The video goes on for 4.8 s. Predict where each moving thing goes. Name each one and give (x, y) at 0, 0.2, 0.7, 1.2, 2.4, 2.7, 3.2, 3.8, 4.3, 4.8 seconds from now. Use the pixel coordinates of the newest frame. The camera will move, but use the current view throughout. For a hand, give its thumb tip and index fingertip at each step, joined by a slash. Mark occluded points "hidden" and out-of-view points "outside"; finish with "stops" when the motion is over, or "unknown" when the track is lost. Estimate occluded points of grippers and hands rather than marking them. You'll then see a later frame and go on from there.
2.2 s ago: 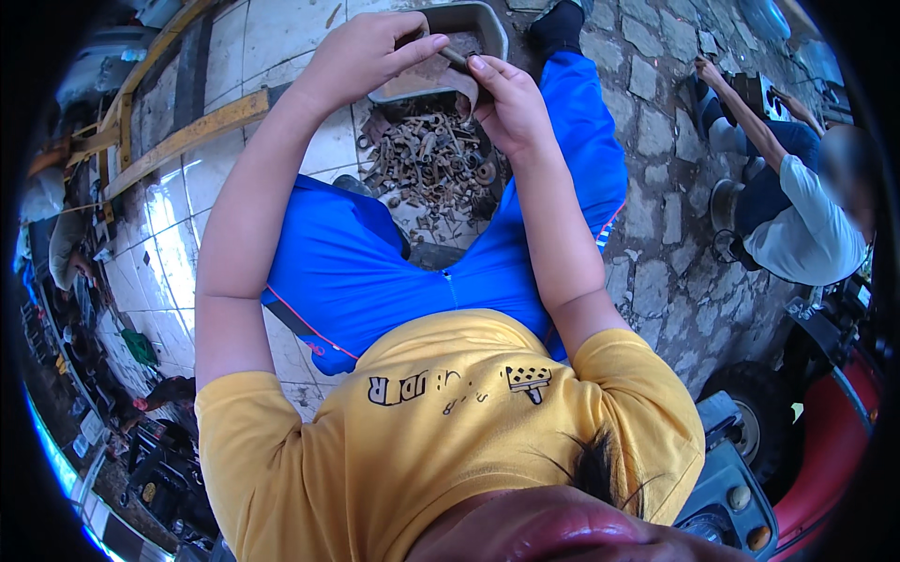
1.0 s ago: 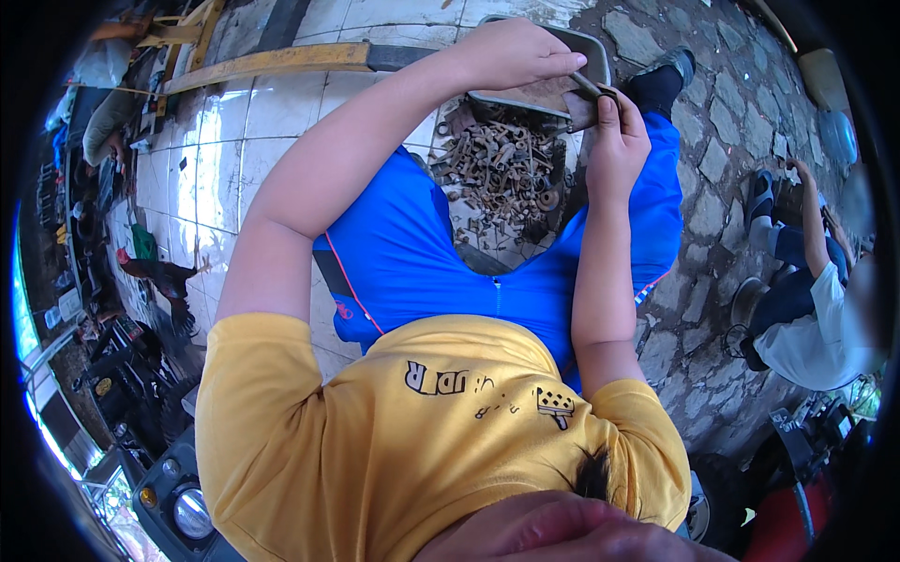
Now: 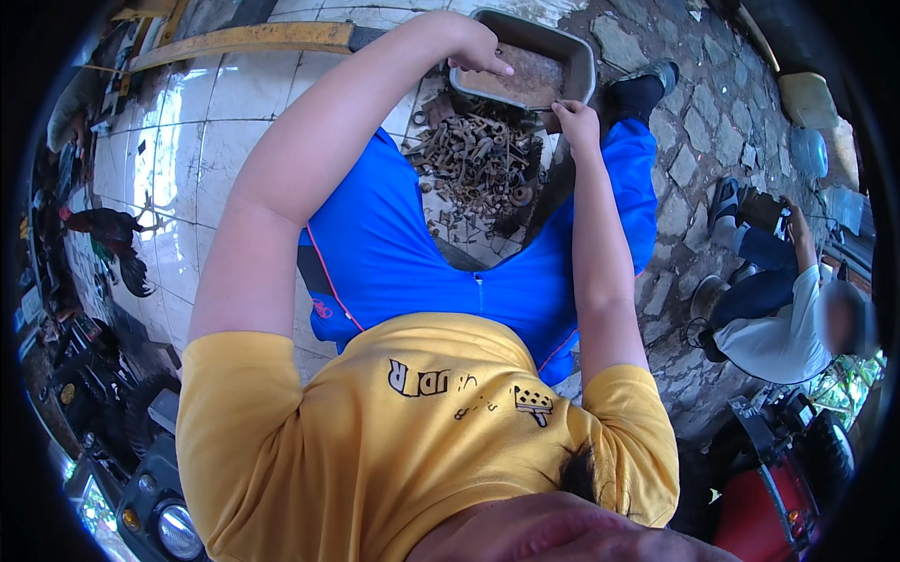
brown sandpaper piece: (551, 121) (554, 104) (567, 62) (568, 101) hidden hidden (547, 93) (635, 20) (619, 40) (578, 49)
bent metal pipe: hidden hidden hidden hidden hidden hidden hidden outside outside (570, 44)
long metal bolt: (541, 110) (541, 91) (560, 36) (557, 86) (511, 75) (500, 72) stops
left hand: (513, 73)/(475, 61) (508, 64)/(480, 53) (530, 36)/(522, 26) (516, 47)/(507, 25) (515, 66)/(506, 45) (514, 71)/(508, 50) (548, 52)/(524, 47) outside outside (556, 15)/(542, 28)
right hand: (554, 102)/(558, 102) (554, 84)/(558, 85) (577, 46)/(568, 42) (574, 81)/(578, 85) (469, 149)/(476, 141) (480, 119)/(491, 122) (560, 62)/(563, 69) (663, 45)/(655, 25) (641, 31)/(629, 18) (597, 23)/(577, 24)

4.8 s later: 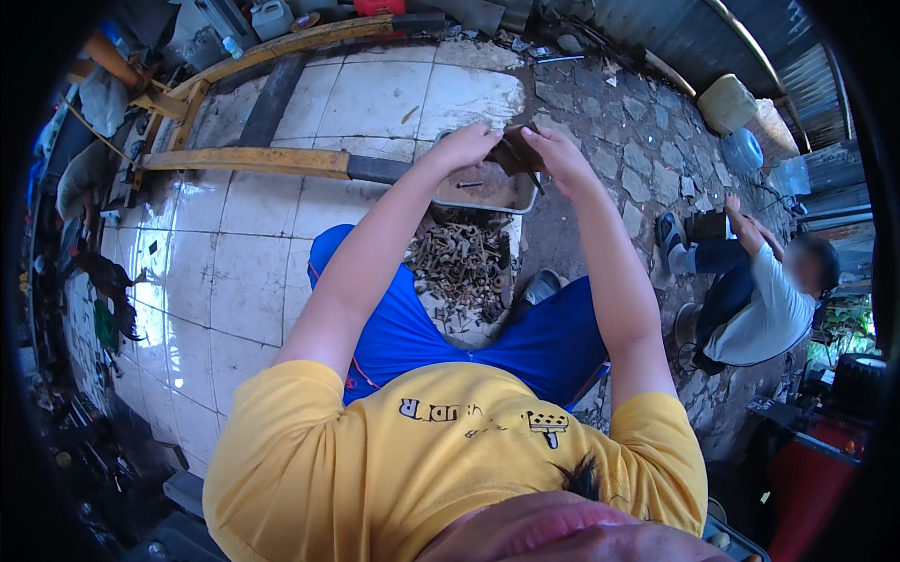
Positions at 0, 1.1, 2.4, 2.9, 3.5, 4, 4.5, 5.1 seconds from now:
brown sandpaper piece: (517, 152) (511, 131) (542, 130) (543, 123) (546, 117) (506, 134) (507, 117) (506, 136)
bent metal pipe: (512, 149) (505, 124) (506, 109) (514, 128) (507, 115) hidden hidden (497, 135)
left hand: (499, 129)/(491, 141) (508, 126)/(505, 137) (493, 118)/(493, 116) (506, 142)/(503, 133) (502, 114)/(494, 139) (504, 129)/(497, 138) (499, 139)/(491, 139) (492, 137)/(485, 139)
right hand: (526, 129)/(514, 132) (519, 136)/(515, 119) (549, 116)/(533, 122) (575, 112)/(550, 106) (575, 109)/(555, 103) (526, 139)/(511, 112) (519, 141)/(506, 116) (516, 138)/(507, 115)

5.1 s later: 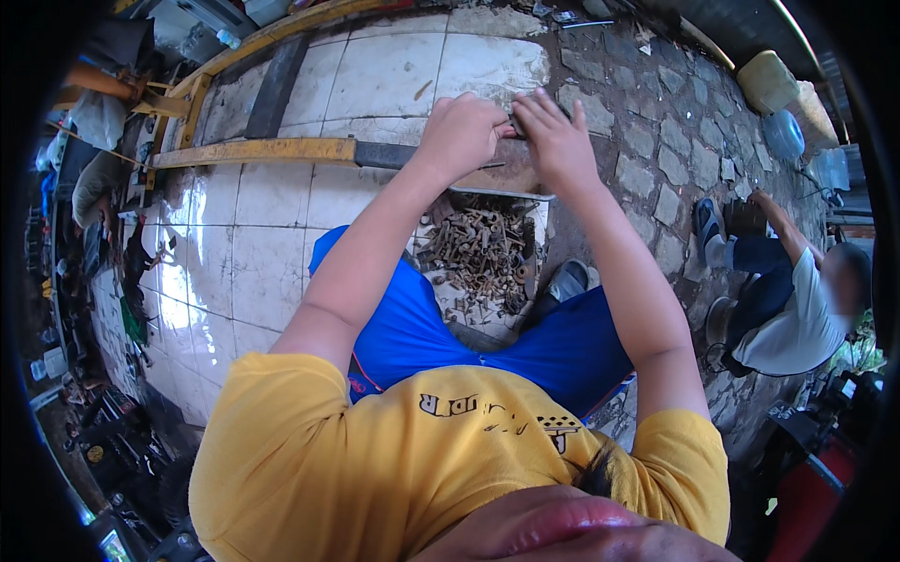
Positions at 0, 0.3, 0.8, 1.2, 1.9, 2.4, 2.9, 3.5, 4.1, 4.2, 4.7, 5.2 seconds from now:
brown sandpaper piece: (523, 124) (523, 109) (560, 112) (553, 114) (538, 133) (536, 117) (551, 116) (568, 109) (552, 124) (550, 122) (557, 123) (573, 120)
bent metal pipe: (512, 124) (511, 120) (509, 100) (528, 107) (520, 103) (510, 84) (527, 110) (534, 111) (529, 121) (525, 119) (531, 124) (536, 128)
left hand: (505, 127)/(497, 129) (507, 127)/(498, 127) (508, 118)/(495, 114) (521, 125)/(501, 125) (535, 125)/(525, 111) (523, 106)/(522, 104) (520, 123)/(506, 121) (518, 130)/(505, 128) (521, 136)/(504, 134) (519, 135)/(502, 135) (526, 137)/(510, 135) (528, 142)/(514, 139)
right hand: (535, 126)/(523, 98) (542, 120)/(532, 92) (581, 100)/(565, 95) (579, 102)/(556, 94) (543, 140)/(541, 107) (542, 117)/(534, 107) (585, 99)/(558, 92) (598, 99)/(564, 86) (588, 108)/(553, 98) (590, 105)/(557, 94) (596, 104)/(561, 93) (609, 101)/(572, 91)

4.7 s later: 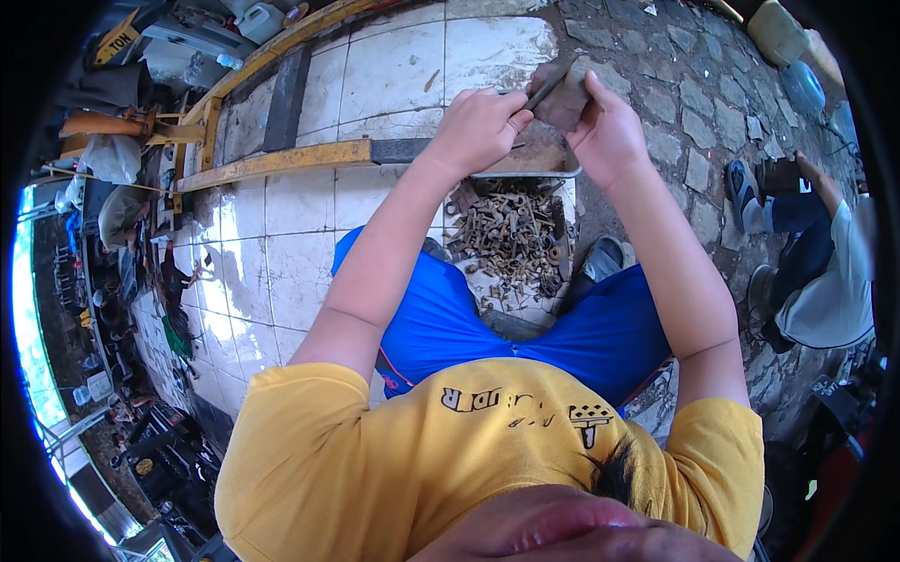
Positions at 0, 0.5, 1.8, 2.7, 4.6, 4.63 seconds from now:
brown sandpaper piece: (562, 94) (578, 89) (569, 96) (604, 86) stops
bent metal pipe: (534, 100) (541, 103) (538, 103) (552, 103) (566, 116) (564, 116)
left hand: (531, 114)/(515, 114) (534, 119)/(520, 117) (536, 118)/(515, 118) (530, 107)/(525, 96) (536, 123)/(527, 117) (535, 121)/(526, 117)
right hand: (599, 69)/(561, 63) (612, 65)/(573, 59) (604, 70)/(564, 63) (613, 64)/(591, 60) stops

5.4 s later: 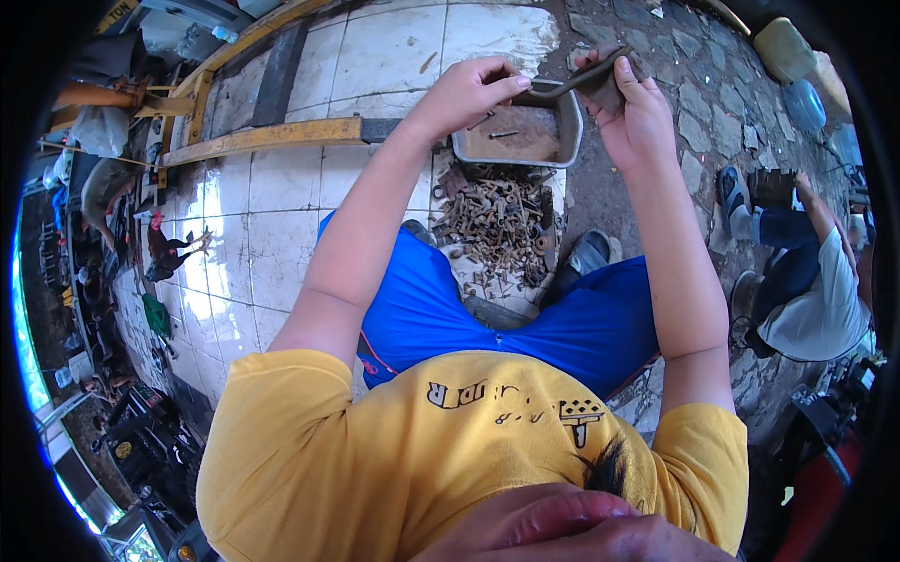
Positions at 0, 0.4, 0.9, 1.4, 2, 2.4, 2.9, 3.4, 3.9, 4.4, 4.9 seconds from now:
brown sandpaper piece: (605, 81) (605, 85) (604, 83) (605, 82) (603, 82) (604, 84) (602, 84) (607, 85) (601, 86) (590, 83) (562, 79)
bent metal pipe: (553, 93) (557, 100) (562, 102) (562, 101) (563, 101) (561, 103) (562, 103) (564, 104) (565, 108) (554, 101) (536, 86)
left hand: (523, 85)/(517, 91) (529, 100)/(529, 88) (534, 105)/(534, 90) (538, 110)/(542, 89) (537, 114)/(542, 91) (536, 111)/(535, 89) (535, 108)/(534, 90) (544, 110)/(546, 95) (546, 117)/(548, 104) (550, 115)/(538, 120) (529, 96)/(507, 105)
right hand: (622, 61)/(600, 54) (621, 60)/(600, 53) (623, 61)/(603, 54) (621, 61)/(600, 53) (620, 61)/(597, 54) (619, 63)/(597, 55) (618, 60)/(596, 53) (621, 63)/(601, 54) (616, 64)/(596, 54) (596, 64)/(576, 59) (591, 61)/(563, 54)

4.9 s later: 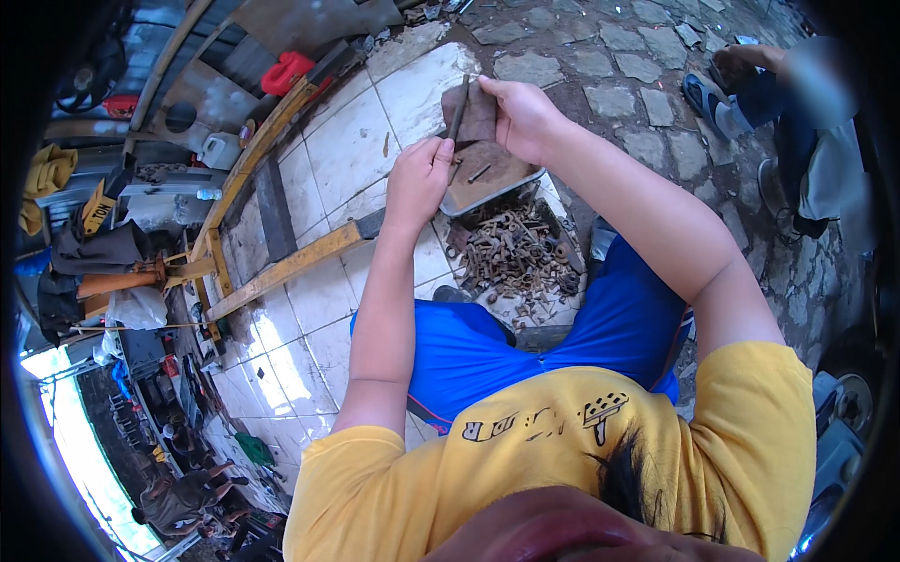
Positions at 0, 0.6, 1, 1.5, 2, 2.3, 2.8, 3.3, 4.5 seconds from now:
brown sandpaper piece: (471, 110) (491, 76) (448, 141) (444, 142) (437, 141) (454, 134) (497, 95) (483, 102) (466, 127)
bent metal pipe: (454, 129) (452, 135) (436, 155) (438, 154) (431, 149) (438, 148) (460, 123) (458, 132) (440, 137)
left hand: (452, 142)/(443, 159) (448, 149)/(438, 164) (457, 167)/(446, 162) (461, 165)/(454, 157) (458, 160)/(462, 154) (457, 154)/(462, 150) (457, 140)/(456, 139) (455, 152)/(448, 148) (430, 138)/(446, 147)
right hand: (483, 78)/(458, 88) (501, 62)/(482, 64) (472, 151)/(447, 133) (471, 142)/(437, 130) (469, 152)/(435, 141) (473, 138)/(445, 128) (503, 71)/(486, 72) (491, 73)/(478, 74) (477, 141)/(453, 109)

